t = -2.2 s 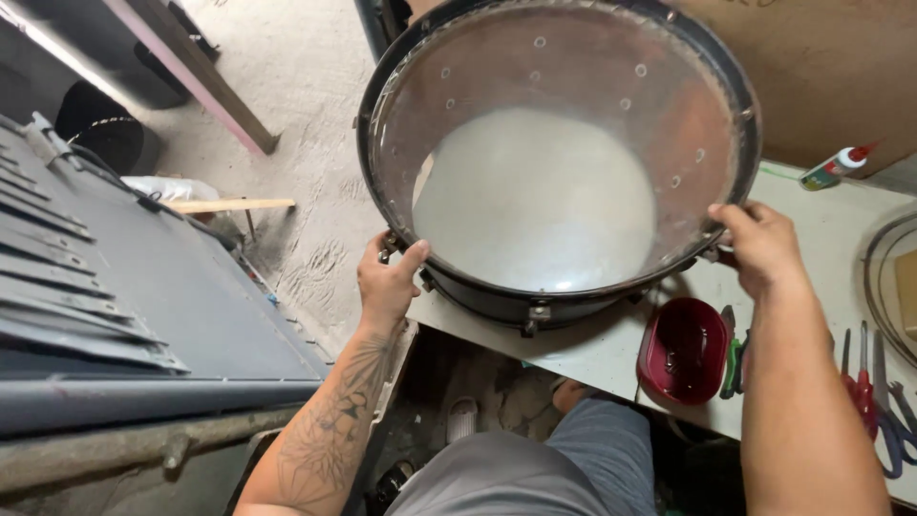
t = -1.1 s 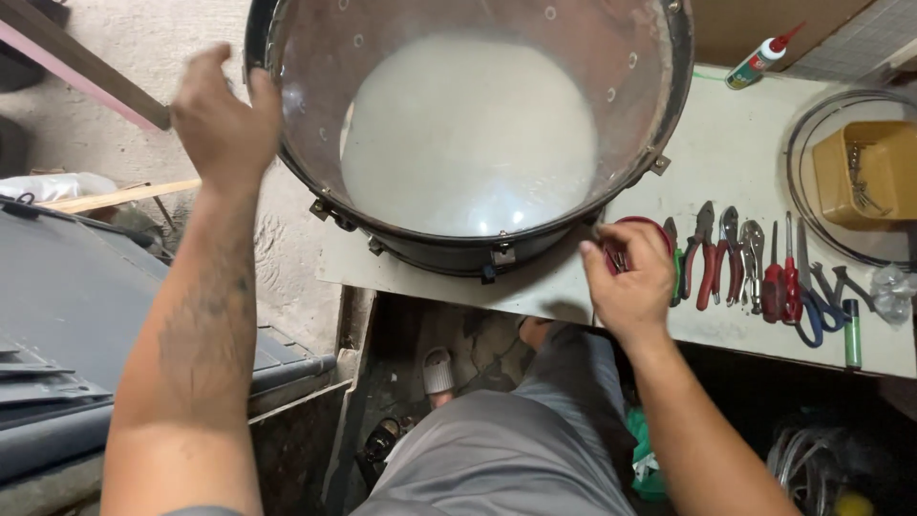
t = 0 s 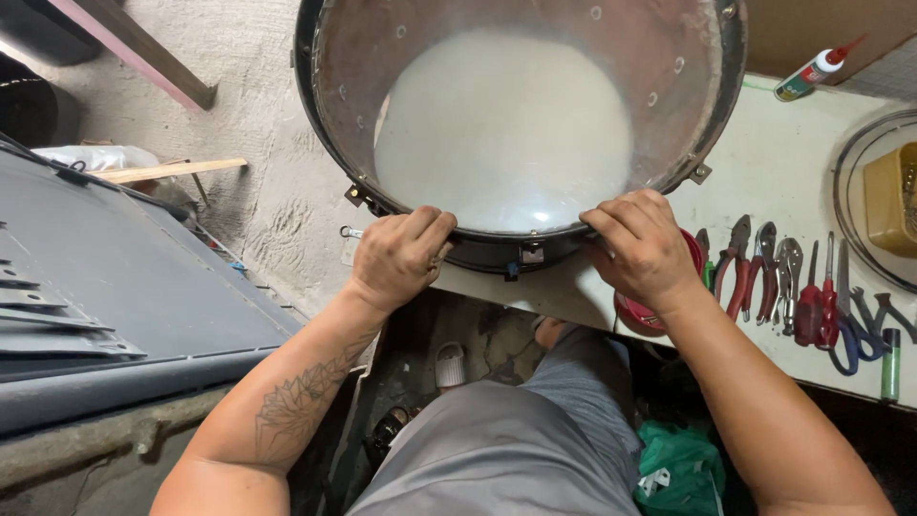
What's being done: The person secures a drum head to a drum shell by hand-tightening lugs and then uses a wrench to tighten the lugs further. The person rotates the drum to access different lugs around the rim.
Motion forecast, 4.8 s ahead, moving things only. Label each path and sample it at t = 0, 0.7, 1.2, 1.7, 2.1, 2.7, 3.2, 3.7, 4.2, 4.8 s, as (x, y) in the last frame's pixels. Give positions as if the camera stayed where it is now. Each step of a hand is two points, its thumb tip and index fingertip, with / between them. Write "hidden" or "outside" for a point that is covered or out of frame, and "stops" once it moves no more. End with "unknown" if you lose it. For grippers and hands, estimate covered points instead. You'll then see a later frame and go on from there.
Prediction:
black drum with clear head: (517, 95) (506, 77) (488, 99) (509, 107) (524, 99) (517, 79) (516, 74) (510, 78) (499, 104) (494, 112)
small silver wrench: (354, 232) (357, 222) (372, 195) (388, 209) (393, 252) (401, 312) (420, 292) (422, 282) stops
left hand: (452, 238)/(450, 220) (452, 223)/(452, 217) (440, 218)/(451, 208) (488, 239)/(475, 235) (441, 212)/(450, 250) (452, 213)/(435, 246) (451, 207)/(442, 231) (445, 209)/(437, 231) (438, 208)/(431, 234) (432, 212)/(424, 236)
right hand: (584, 229)/(583, 217) (579, 222)/(580, 211) (635, 208)/(589, 241) (600, 233)/(621, 262) (604, 219)/(601, 250) (602, 210)/(580, 238) (601, 211)/(588, 232) (590, 219)/(580, 239) (591, 251)/(570, 269) (676, 279)/(670, 264)

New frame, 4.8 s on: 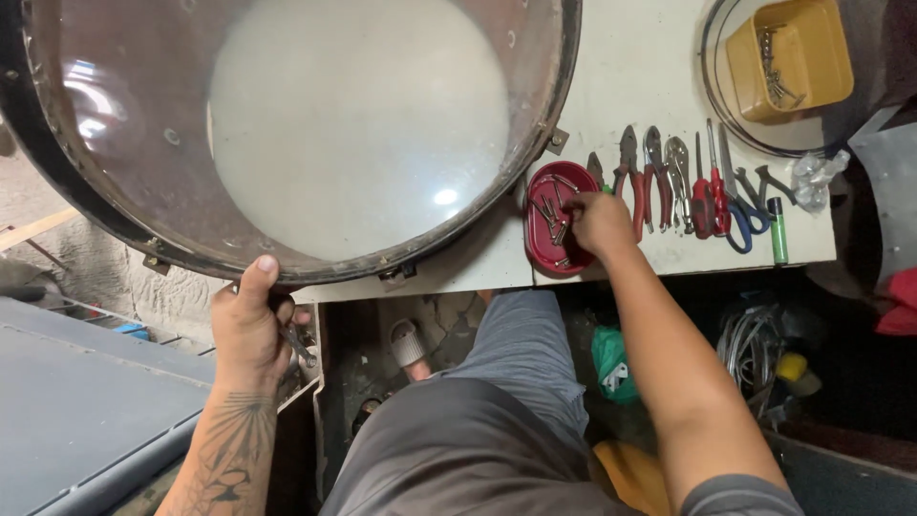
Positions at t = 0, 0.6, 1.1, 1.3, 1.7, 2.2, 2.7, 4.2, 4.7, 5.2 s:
black drum with clear head: (301, 115) (296, 115) (319, 131) (313, 139) (321, 138) (320, 145) (314, 147) (311, 151) stops
small silver wrench: (294, 341) (293, 345) (288, 356) (283, 363) (291, 358) (292, 360) (219, 294) stops
metal tension bolt: hidden (559, 198) (474, 273) (377, 292) (372, 295) (358, 308) stops
left hand: (274, 257)/(279, 284) (277, 257)/(282, 285) (277, 252)/(288, 273) (279, 255)/(289, 270) (291, 258)/(301, 272) (289, 254)/(303, 280) (286, 257)/(301, 285) stops
right hand: (579, 217)/(570, 203) (559, 201)/(559, 191) (469, 279)/(480, 244) (384, 296)/(387, 284) (388, 290)/(375, 293) (367, 303)/(359, 308) (368, 298)/(355, 303) (371, 302)/(366, 313) stops

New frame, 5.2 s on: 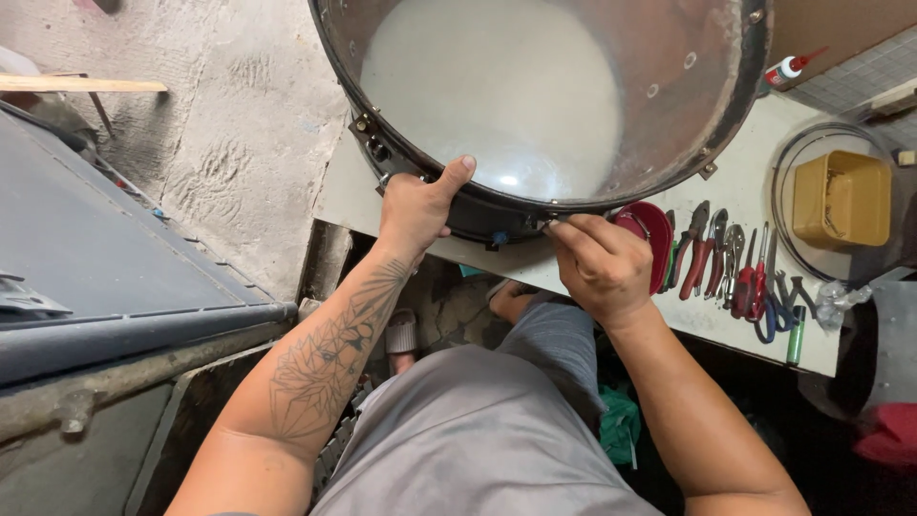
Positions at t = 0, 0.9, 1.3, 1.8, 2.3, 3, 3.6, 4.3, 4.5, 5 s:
black drum with clear head: (530, 93) (537, 93) (546, 85) stops
small silver wrench: (384, 182) (415, 267) stops
right hand: (558, 222)/(548, 229) (546, 238)/(560, 227) (541, 228)/(546, 233) (542, 230)/(549, 234) (543, 230)/(546, 237) (540, 231)/(547, 235) (541, 231)/(543, 234) (528, 231)/(544, 235) (538, 233)/(542, 243) (537, 231)/(544, 232)

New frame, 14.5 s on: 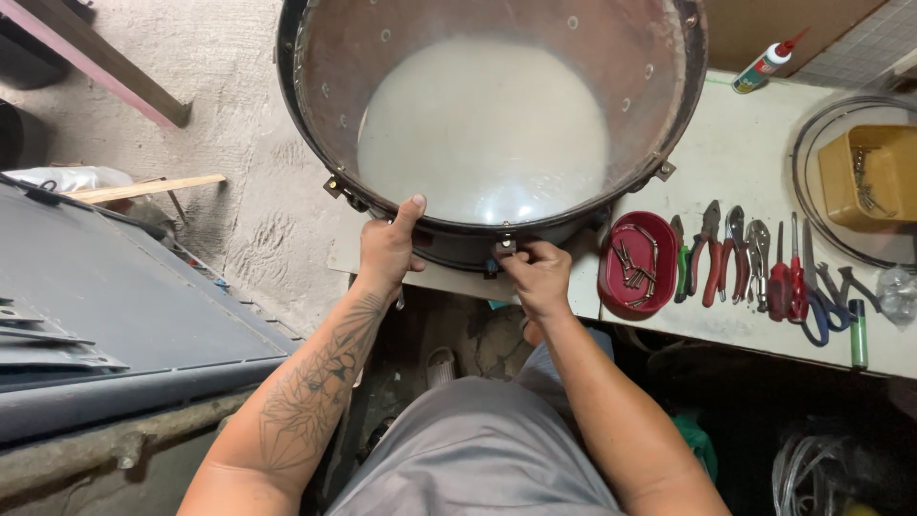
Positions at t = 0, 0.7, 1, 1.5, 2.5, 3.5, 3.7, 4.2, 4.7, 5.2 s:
black drum with clear head: (490, 112) (493, 112) (493, 113) (493, 112) (483, 105) (463, 99) (469, 101) (494, 87) (501, 94) (503, 88)
small silver wrench: (400, 298) (401, 298) (401, 298) (400, 297) (397, 292) hidden hidden hidden (325, 223) (336, 270)
left hand: (421, 202)/(417, 232) (424, 201)/(419, 232) (425, 200)/(418, 232) (426, 199)/(419, 231) (425, 199)/(420, 229) (427, 215)/(427, 234) (427, 209)/(421, 229) (428, 218)/(433, 199) (424, 221)/(417, 222) (417, 234)/(425, 197)
right hand: (504, 254)/(510, 252) (501, 254)/(513, 259) (506, 250)/(509, 252) (497, 248)/(508, 251) (520, 263)/(525, 252) (589, 202)/(616, 231) (589, 203)/(621, 233) (567, 221)/(565, 195) (579, 218)/(573, 206) (566, 232)/(574, 194)

